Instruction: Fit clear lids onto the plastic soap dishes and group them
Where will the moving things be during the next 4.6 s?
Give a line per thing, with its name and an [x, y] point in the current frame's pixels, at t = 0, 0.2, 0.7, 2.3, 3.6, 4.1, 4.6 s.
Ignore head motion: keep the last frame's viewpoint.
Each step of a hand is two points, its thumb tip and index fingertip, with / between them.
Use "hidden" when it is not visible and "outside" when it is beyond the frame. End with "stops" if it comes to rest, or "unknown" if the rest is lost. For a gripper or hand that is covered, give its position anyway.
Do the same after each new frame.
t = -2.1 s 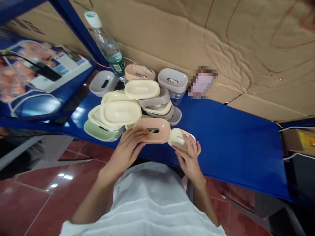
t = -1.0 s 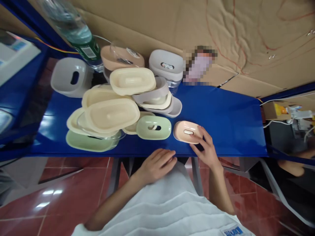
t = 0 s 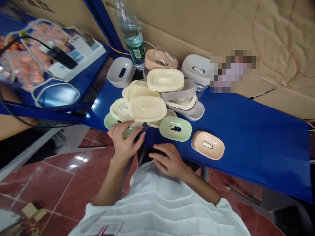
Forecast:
clear lid with sticker: [133, 119] [133, 119] [133, 123] [125, 145] [162, 162] [172, 162] [223, 153]
left hand: [143, 134]/[145, 130] [124, 131]/[104, 115] [136, 129]/[128, 119] [118, 146]/[108, 144] unknown
right hand: [154, 162]/[148, 159] [155, 156]/[149, 150] [145, 144]/[140, 133] [140, 153]/[143, 139] [166, 170]/[173, 158] [175, 168]/[180, 157] [214, 160]/[230, 154]

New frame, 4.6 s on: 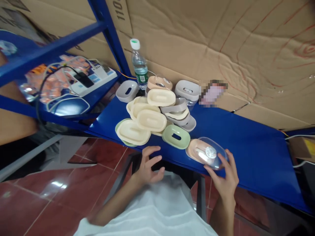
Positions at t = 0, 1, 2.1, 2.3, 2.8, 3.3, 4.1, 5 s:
peach slotted soap tray: [201, 151] [201, 152] [225, 135] [233, 133] [241, 127] [249, 124] stops
clear lid with sticker: [211, 153] [202, 151] [226, 134] [234, 132] [243, 127] [250, 122] stops
cream soap dish base: [152, 120] [152, 120] [152, 120] [152, 120] [152, 120] [152, 120] [151, 118] [206, 143]
left hand: [162, 166]/[161, 159] [180, 166]/[189, 162] [160, 161]/[167, 160] [161, 161]/[169, 160] [166, 155]/[173, 155] [163, 151]/[171, 149] [137, 143]/[134, 133] [163, 154]/[170, 153]
right hand: [206, 164]/[218, 155] [203, 163]/[209, 152] [222, 144]/[227, 133] [230, 141]/[235, 131] [239, 134]/[247, 126] [192, 133]/[187, 128] [153, 129]/[151, 125] [198, 114]/[196, 105]

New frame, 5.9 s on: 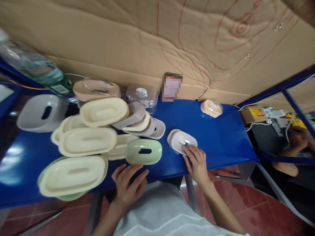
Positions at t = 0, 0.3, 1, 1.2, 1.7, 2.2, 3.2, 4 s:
gray slotted soap tray: [184, 142] [181, 138] [179, 139] [177, 139] [166, 151] [166, 151] [179, 140] [183, 122]
clear lid with sticker: [142, 94] [142, 94] [142, 94] [142, 94] [142, 94] [139, 95] [180, 137] [185, 120]
left hand: [139, 173]/[146, 173] [138, 174]/[145, 173] [78, 195]/[73, 191] [62, 196]/[35, 194] [78, 194]/[33, 190] [56, 210]/[21, 210] [74, 188]/[53, 179] [60, 195]/[43, 191]
right hand: [185, 156]/[182, 147] [183, 151]/[179, 143] [180, 151]/[178, 142] [180, 150]/[179, 138] [156, 128]/[150, 117] [142, 102]/[142, 88] [183, 149]/[187, 135] [186, 132]/[193, 118]

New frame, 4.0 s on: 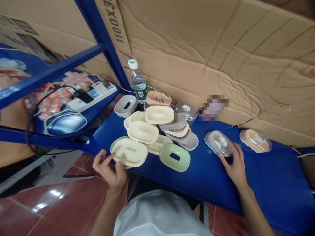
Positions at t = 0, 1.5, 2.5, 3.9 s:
gray slotted soap tray: [219, 144] [247, 153] stops
clear lid with sticker: [220, 142] [248, 152] stops
green slotted soap tray: [175, 157] [175, 157] [171, 160] [185, 173]
cream soap dish base: [159, 115] [159, 115] [180, 119] hidden
left hand: [120, 161]/[114, 153] [172, 170]/[176, 164] [167, 173]/[170, 171] [177, 184]/[191, 185]
right hand: [219, 154]/[229, 142] [179, 138]/[174, 127] [185, 140]/[181, 134] [193, 186]/[190, 175]

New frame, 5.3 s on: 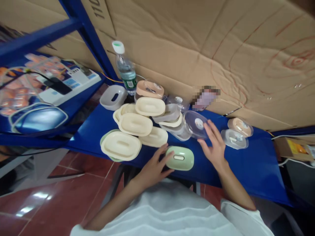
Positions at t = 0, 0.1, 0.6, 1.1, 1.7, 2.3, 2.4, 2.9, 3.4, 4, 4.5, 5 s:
gray slotted soap tray: [234, 139] [234, 139] [234, 139] [234, 139] [234, 139] [233, 138] [234, 140] [241, 140] stops
clear lid with sticker: [235, 138] [235, 138] [235, 138] [235, 138] [235, 138] [235, 137] [236, 138] [242, 139] stops
green slotted soap tray: [179, 158] [179, 157] [179, 158] [181, 163] [206, 143] [219, 120] stops
clear lid with sticker: [196, 124] [197, 141] [180, 157] [183, 162] [208, 142] [220, 118] stops
cream soap dish base: [122, 145] [122, 145] [122, 145] [122, 145] [122, 145] [122, 145] [122, 145] [122, 145] [122, 145] [122, 145] [131, 147] [160, 154]
left hand: [170, 168]/[174, 153] [170, 168]/[169, 147] [172, 168]/[171, 147] [173, 175]/[175, 154] [177, 167]/[182, 156] [176, 165]/[181, 161] [176, 165]/[181, 161] [177, 165]/[181, 161] [177, 165]/[181, 161] [110, 157]/[96, 145] [125, 159]/[111, 144] unknown
right hand: [197, 138]/[205, 124] [198, 154]/[204, 141] [184, 170]/[180, 161] [188, 175]/[180, 171] [210, 156]/[207, 146] [225, 135]/[235, 127] [228, 141]/[239, 135] [227, 135]/[237, 129] [225, 129]/[229, 121] [206, 134]/[207, 127] [141, 162]/[135, 154] [171, 169]/[165, 162]

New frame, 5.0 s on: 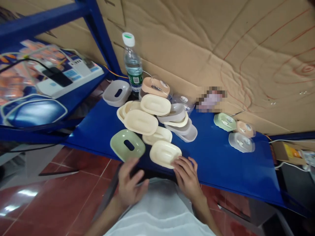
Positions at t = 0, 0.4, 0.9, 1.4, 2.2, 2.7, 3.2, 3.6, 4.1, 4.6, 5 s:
cream soap dish base: [165, 154] [172, 150] [172, 153] hidden hidden hidden hidden hidden hidden hidden hidden
gray slotted soap tray: [173, 113] [173, 113] [187, 125] [180, 155] [178, 158] [178, 159] [178, 159] [178, 160] [179, 157] [198, 160] [224, 135]
clear lid with sticker: [182, 102] [182, 102] [182, 102] [182, 102] [182, 102] [179, 102] [189, 143] [179, 159] [180, 156] [200, 159] [225, 133]
right hand: [176, 169]/[170, 162] [183, 134]/[178, 125] [192, 143]/[189, 137] [185, 170]/[180, 164] [193, 161]/[187, 157] [177, 107]/[180, 95] [187, 157]/[190, 143] [177, 173]/[176, 159] [176, 170]/[176, 156] [197, 170]/[198, 161] [205, 153]/[207, 142]

